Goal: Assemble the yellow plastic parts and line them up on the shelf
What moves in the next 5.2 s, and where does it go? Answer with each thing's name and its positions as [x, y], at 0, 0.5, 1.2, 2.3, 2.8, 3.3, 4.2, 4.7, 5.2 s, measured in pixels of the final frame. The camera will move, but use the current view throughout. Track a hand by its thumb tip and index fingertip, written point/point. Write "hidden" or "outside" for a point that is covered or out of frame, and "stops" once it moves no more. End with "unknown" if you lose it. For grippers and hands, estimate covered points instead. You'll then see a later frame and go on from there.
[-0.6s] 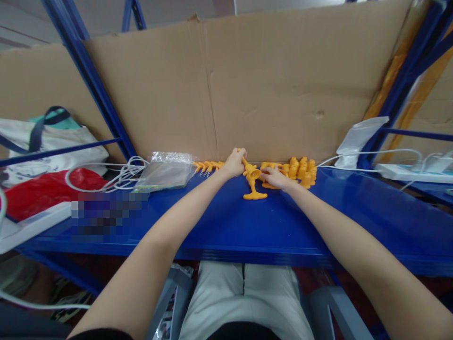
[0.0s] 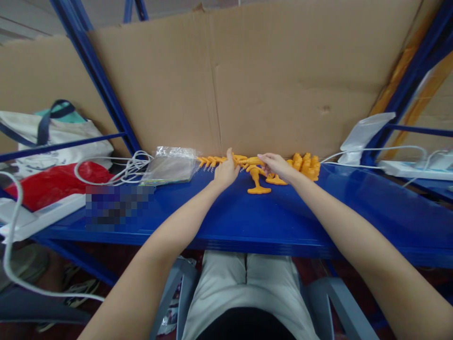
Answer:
yellow T-handle corkscrew: [234, 162] [233, 164] [232, 167] [228, 170] [229, 169] [230, 168] [231, 167] [237, 150] [239, 157]
yellow plastic corkscrew sleeve: [253, 161] [253, 163] [255, 163] [270, 163] [296, 171] [321, 179] stops
left hand: [236, 165]/[230, 149] [237, 169]/[232, 160] [238, 171]/[235, 171] [231, 173]/[227, 172] [232, 173]/[229, 171] [233, 173]/[232, 162] [226, 169]/[236, 163] [238, 160]/[242, 156] [241, 162]/[241, 157]
right hand: [255, 155]/[260, 163] [254, 162]/[255, 163] [262, 165]/[253, 161] [276, 167]/[270, 158] unknown

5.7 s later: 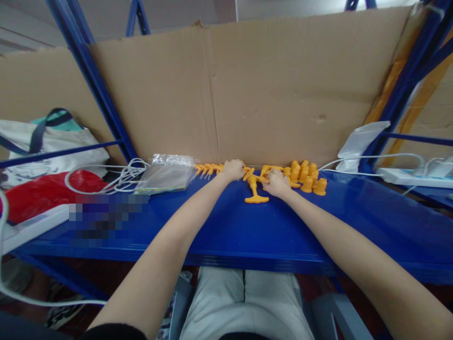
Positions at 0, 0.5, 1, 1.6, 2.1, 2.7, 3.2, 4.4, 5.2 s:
yellow T-handle corkscrew: [256, 198] [257, 199] [256, 187] [257, 157] [255, 155] [241, 166] [232, 166] [231, 169] [230, 172]
yellow plastic corkscrew sleeve: [253, 182] [249, 185] [239, 181] [241, 170] [256, 173] [256, 171] [257, 165] [256, 166] [271, 164]
left hand: [242, 169]/[243, 170] [244, 185]/[252, 183] [235, 184]/[240, 180] [245, 171]/[239, 173] [253, 179]/[252, 179] [244, 174]/[245, 159] [235, 169]/[234, 154] [235, 173]/[232, 158] [234, 175]/[230, 162]
right hand: [263, 181]/[264, 178] [263, 181]/[264, 177] [262, 183]/[260, 180] [255, 166]/[253, 170] [249, 169]/[251, 172] [255, 172]/[252, 172] [255, 166]/[254, 159] [267, 169]/[256, 163] [272, 168]/[270, 163]

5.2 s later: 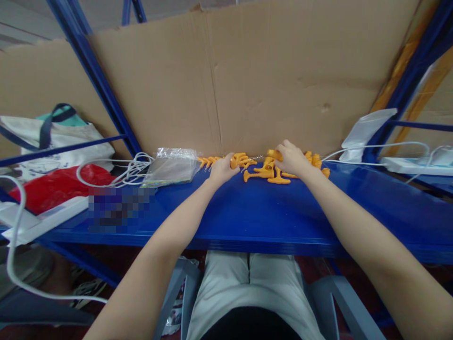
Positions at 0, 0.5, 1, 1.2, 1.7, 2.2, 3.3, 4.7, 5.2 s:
yellow T-handle corkscrew: [234, 163] [234, 164] [235, 166] [234, 166] [232, 149] [237, 158] hidden [239, 155] [239, 155]
yellow plastic corkscrew sleeve: [275, 155] [299, 170] [302, 177] [301, 180] hidden hidden hidden hidden hidden
yellow T-handle corkscrew: [246, 176] [246, 176] [246, 176] [246, 176] [246, 176] [246, 176] [243, 169] [234, 160] [234, 163]
yellow plastic corkscrew sleeve: [265, 173] [265, 173] [265, 173] [265, 173] [265, 173] [265, 173] [262, 167] [252, 162] [255, 161]
left hand: [237, 167]/[233, 154] [237, 167]/[235, 159] [236, 167]/[237, 161] [236, 168]/[236, 163] [230, 156]/[236, 154] [244, 162]/[248, 160] [242, 154]/[245, 151] [232, 162]/[235, 147] [232, 165]/[234, 154]
right hand: [276, 159]/[274, 154] [295, 173]/[293, 168] [299, 166]/[295, 162] [287, 165]/[283, 161] [275, 177]/[267, 174] [276, 177]/[267, 173] [263, 170]/[257, 166] [254, 159]/[255, 163] [257, 166]/[254, 160]

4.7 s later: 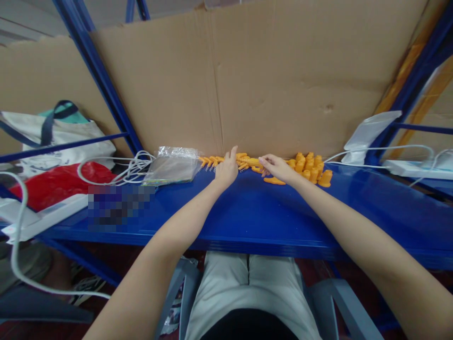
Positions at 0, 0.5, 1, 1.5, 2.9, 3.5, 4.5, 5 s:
yellow T-handle corkscrew: [236, 161] [235, 163] [236, 164] [231, 167] [232, 169] [243, 163] [242, 151] [243, 153]
yellow plastic corkscrew sleeve: [254, 162] [257, 162] [256, 164] [276, 158] hidden hidden hidden hidden
left hand: [233, 162]/[236, 147] [233, 165]/[235, 154] [235, 168]/[235, 160] [229, 168]/[229, 161] [235, 167]/[234, 163] [241, 161]/[246, 165] [243, 154]/[243, 156] [245, 158]/[247, 156]
right hand: [255, 159]/[256, 163] [258, 166]/[255, 160] [258, 165]/[256, 161] [280, 161]/[275, 155] unknown

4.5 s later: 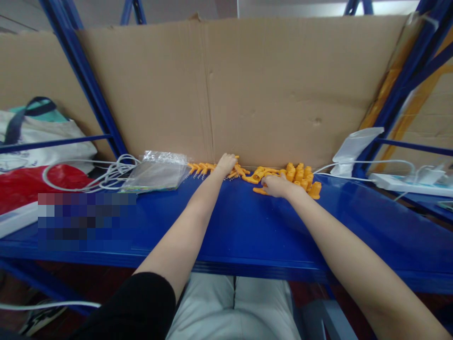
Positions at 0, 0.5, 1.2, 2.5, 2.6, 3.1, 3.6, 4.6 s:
yellow T-handle corkscrew: [249, 179] [249, 179] [250, 175] [225, 175] [225, 176] [227, 180] [226, 179] [228, 170]
yellow plastic corkscrew sleeve: [258, 174] [258, 174] [259, 173] [240, 176] [239, 177] [240, 180] [241, 178] [244, 168]
left hand: [234, 162]/[234, 164] [237, 167]/[238, 164] [254, 180]/[254, 174] [223, 177]/[230, 176] [223, 179]/[230, 177] [226, 182]/[232, 181] [226, 181]/[232, 179] [228, 172]/[235, 169]
right hand: [264, 187]/[260, 189] [254, 189]/[258, 190] [253, 189]/[252, 185] [253, 187]/[249, 184] [257, 181]/[253, 178] [273, 179]/[271, 181] [269, 179]/[263, 177] [249, 164]/[250, 169]

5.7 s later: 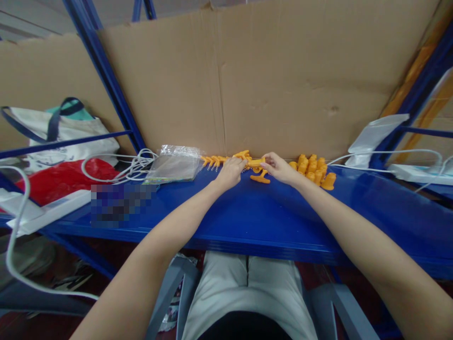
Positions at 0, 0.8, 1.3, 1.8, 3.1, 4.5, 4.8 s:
yellow plastic corkscrew sleeve: [256, 163] [261, 166] [261, 166] [262, 168] [266, 168] [279, 169] [282, 169]
left hand: [238, 168]/[248, 163] [241, 171]/[249, 167] [243, 173]/[249, 171] [246, 173]/[252, 172] stops
right hand: [258, 163]/[259, 161] [263, 169]/[257, 162] [262, 169]/[257, 161] [263, 170]/[251, 165] [266, 172]/[259, 171] [277, 171]/[275, 163] [279, 171]/[275, 166]

